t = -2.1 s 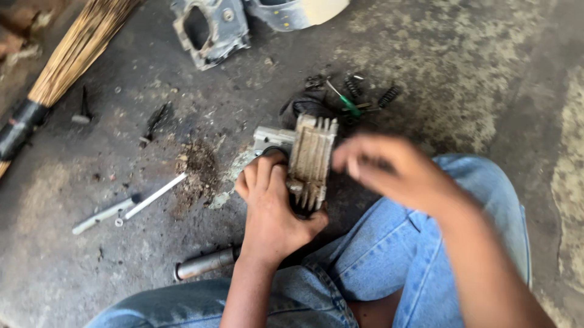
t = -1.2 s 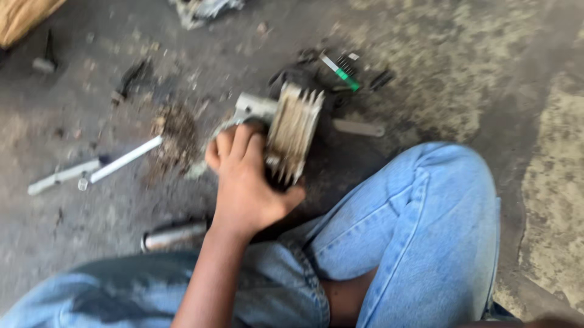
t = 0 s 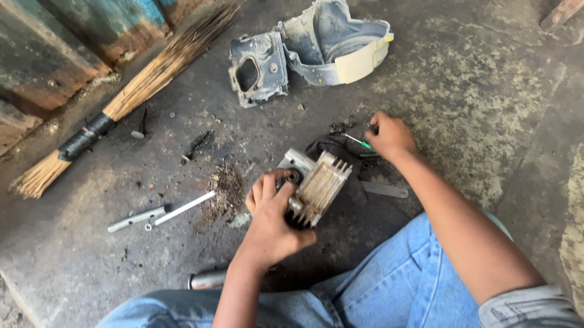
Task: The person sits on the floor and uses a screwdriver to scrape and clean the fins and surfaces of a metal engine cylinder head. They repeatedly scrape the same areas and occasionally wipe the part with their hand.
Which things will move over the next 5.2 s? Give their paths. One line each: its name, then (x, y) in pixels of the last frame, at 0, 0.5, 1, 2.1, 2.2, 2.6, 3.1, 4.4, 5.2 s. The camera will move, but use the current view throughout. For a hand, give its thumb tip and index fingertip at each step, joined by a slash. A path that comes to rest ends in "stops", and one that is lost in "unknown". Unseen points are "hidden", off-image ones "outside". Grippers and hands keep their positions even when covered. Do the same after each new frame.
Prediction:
green-handled screwdriver: (359, 141) (365, 141) (373, 119) (324, 206) (316, 209) (326, 213) (303, 207) (302, 243) (326, 197)
black coil spring: (374, 128) (382, 142) (392, 158) stops
left hand: (311, 239)/(298, 190) (312, 235)/(299, 185) (316, 236)/(299, 183) (320, 236)/(303, 185) (319, 236)/(302, 185) (316, 230)/(298, 178) (317, 234)/(305, 181) (324, 227)/(298, 179) (331, 225)/(299, 177)
right hand: (368, 134)/(375, 123) (383, 147)/(382, 138) (376, 125)/(375, 115) (331, 205)/(343, 198) (323, 206)/(339, 203) (324, 199)/(331, 195) (324, 198)/(317, 193) (323, 196)/(322, 191) (344, 171)/(342, 178)

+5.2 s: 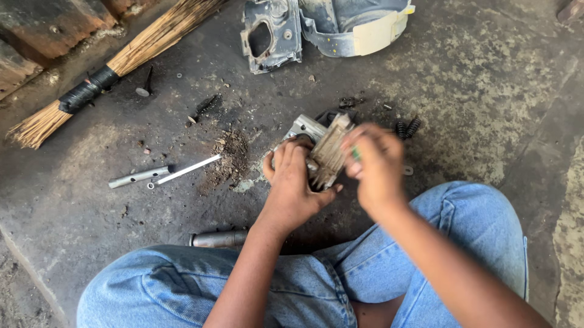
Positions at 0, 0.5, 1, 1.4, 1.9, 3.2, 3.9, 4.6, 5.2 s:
finned metal cylinder head: (321, 149) (326, 149) (321, 153) (322, 151) (318, 156) (315, 147) (317, 148) (314, 145) (309, 143)
green-handled screwdriver: (353, 152) (333, 165) (336, 140) (338, 153) (378, 130) (326, 163) (325, 160) (325, 159) (333, 146)
left hand: (339, 193)/(310, 145) (336, 194)/(311, 148) (339, 197)/(308, 147) (345, 200)/(310, 148) (300, 150)/(287, 139) (306, 205)/(311, 144) (309, 201)/(308, 146) (307, 198)/(305, 147) (305, 195)/(298, 141)
right hand: (357, 141)/(353, 148) (333, 167)/(331, 159) (344, 139)/(337, 133) (347, 153)/(343, 144) (375, 135)/(370, 119) (333, 172)/(333, 165) (330, 162)/(330, 154) (331, 151)/(332, 148) (337, 148)/(342, 141)

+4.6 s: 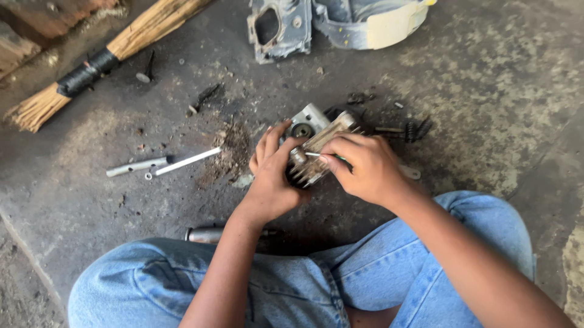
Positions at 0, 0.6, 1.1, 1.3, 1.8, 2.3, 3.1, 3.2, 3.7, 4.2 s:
green-handled screwdriver: (326, 157) (334, 144) (319, 151) (312, 150) (326, 149) (341, 147) (326, 153) (339, 141) (328, 153) (328, 158)
right hand: (333, 149)/(334, 146) (339, 146)/(344, 140) (323, 154)/(325, 148) (316, 149)/(325, 147) (379, 79)/(386, 109) (331, 145)/(344, 139) (316, 156)/(319, 150) (325, 144)/(327, 141) (325, 155)/(328, 147) (319, 158)/(328, 154)

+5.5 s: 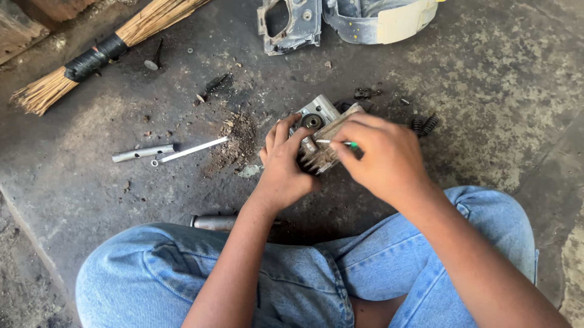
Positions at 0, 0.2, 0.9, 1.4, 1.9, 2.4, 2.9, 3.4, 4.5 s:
green-handled screwdriver: (338, 142) (332, 147) (328, 148) (323, 144) (326, 145) (323, 148) (315, 149) (316, 152) (336, 149)
right hand: (334, 145)/(341, 139) (329, 151)/(335, 144) (328, 147)/(330, 142) (328, 149)/(328, 144) (330, 149)/(329, 144) (331, 152)/(334, 147) (328, 153)/(332, 151) (327, 157)/(334, 157) (332, 152)/(340, 145)

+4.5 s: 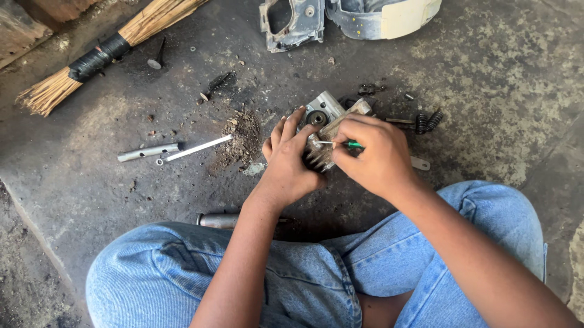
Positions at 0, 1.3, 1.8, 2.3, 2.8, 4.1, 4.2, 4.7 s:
green-handled screwdriver: (341, 143) (376, 120) (438, 69) stops
flat metal strip with slot: (419, 163) hidden (407, 162) (385, 157) (346, 148) (348, 128) (341, 144) (344, 134)
right hand: (336, 147)/(343, 140) (365, 119)/(366, 120) (394, 159)/(400, 144) (451, 114)/(451, 106) (363, 157)/(348, 146) (362, 145)/(354, 140) (363, 148)/(356, 143) (365, 155)/(348, 145)

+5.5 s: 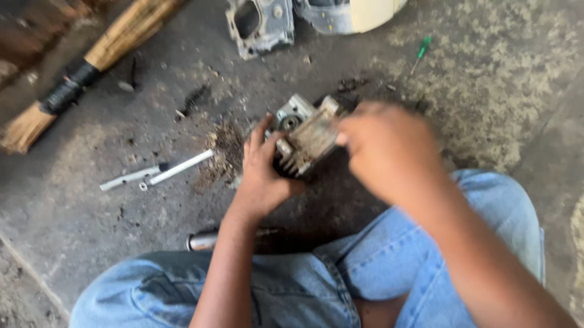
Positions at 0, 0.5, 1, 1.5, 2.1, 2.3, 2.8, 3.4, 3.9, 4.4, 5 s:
finned metal cylinder head: (305, 135) (304, 145) (314, 144) (308, 144) (310, 141) (311, 141) (311, 141) (312, 140) (310, 142) (309, 143) (316, 141)
flat metal strip with slot: (330, 133) (318, 131) (362, 109) (373, 147) (368, 165) (368, 166) (399, 136) (366, 170) (383, 154) (391, 144) (364, 184)
left hand: (300, 188)/(289, 138) (311, 202)/(296, 134) (303, 191)/(290, 151) (321, 201)/(294, 143) (320, 198)/(296, 142) (321, 198)/(296, 144) (323, 196)/(296, 143) (322, 195)/(294, 143) (323, 196)/(296, 146) (320, 196)/(296, 147) (320, 195)/(301, 145)
right hand: (352, 147)/(336, 136) (331, 138)/(323, 127) (364, 111)/(369, 120) (320, 139)/(345, 141) (313, 153)/(336, 159) (315, 155)/(336, 165) (353, 121)/(374, 132) (331, 146)/(343, 156) (332, 129)/(350, 143) (336, 129)/(353, 138) (332, 169)/(335, 169)

